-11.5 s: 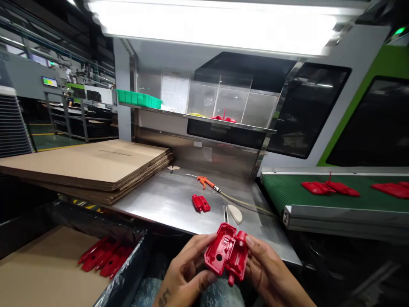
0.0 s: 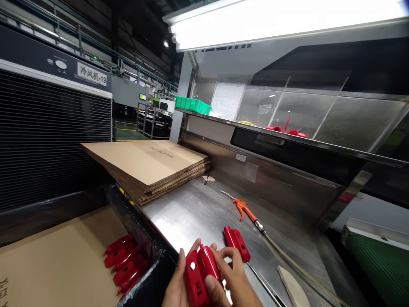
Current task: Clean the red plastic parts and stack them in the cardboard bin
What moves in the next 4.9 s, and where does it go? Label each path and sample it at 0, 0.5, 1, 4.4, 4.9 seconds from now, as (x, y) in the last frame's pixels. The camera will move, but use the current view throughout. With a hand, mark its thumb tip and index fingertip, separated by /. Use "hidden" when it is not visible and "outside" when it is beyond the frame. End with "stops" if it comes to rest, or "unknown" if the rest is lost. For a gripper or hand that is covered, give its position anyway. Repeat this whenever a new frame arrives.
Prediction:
red plastic housing: (202, 275) (179, 264) (152, 239) hidden hidden
orange air blow gun: (244, 209) (238, 225) (232, 244) (264, 232) (264, 232)
left hand: (189, 252)/(201, 240) (164, 235)/(189, 232) (142, 217)/(157, 211) unknown

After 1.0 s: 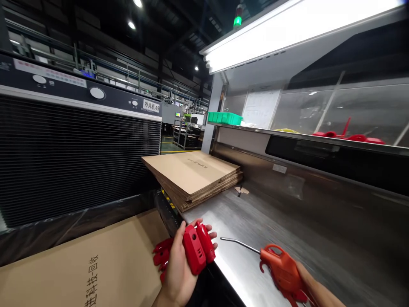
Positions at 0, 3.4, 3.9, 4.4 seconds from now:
red plastic housing: (198, 246) hidden hidden (232, 300)
orange air blow gun: (282, 271) (325, 266) stops

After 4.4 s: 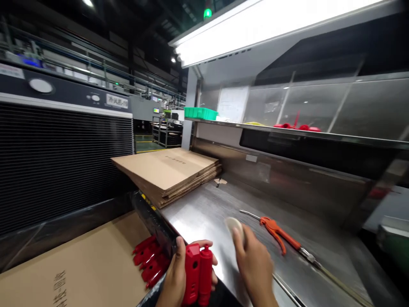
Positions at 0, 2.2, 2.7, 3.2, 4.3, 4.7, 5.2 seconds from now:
red plastic housing: (198, 273) (119, 246) hidden hidden hidden hidden hidden
orange air blow gun: (277, 231) (277, 231) (277, 231) (291, 236) (280, 232) stops
beige half-round sponge: (235, 230) (228, 226) stops
left hand: (184, 236)/(207, 240) (121, 248)/(122, 242) unknown

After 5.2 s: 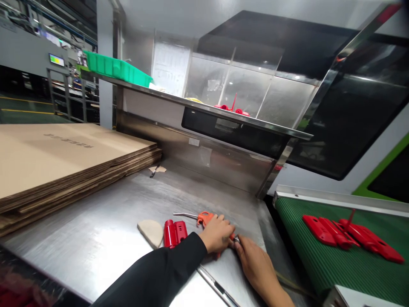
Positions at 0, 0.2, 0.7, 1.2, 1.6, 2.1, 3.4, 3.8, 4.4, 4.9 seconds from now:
orange air blow gun: (208, 221) (208, 221) (208, 221) (209, 221) (209, 220) (211, 222) (212, 217) (215, 215) stops
left hand: (236, 245)/(229, 234) (235, 243)/(229, 236) (234, 241)/(231, 238) (233, 243)/(229, 238) (232, 239)/(229, 235) (232, 242)/(231, 239) (233, 238)/(232, 235) stops
right hand: (238, 243)/(235, 239) (237, 242)/(235, 243) (238, 241)/(236, 249) (240, 241)/(237, 244) (243, 243)/(238, 243) unknown

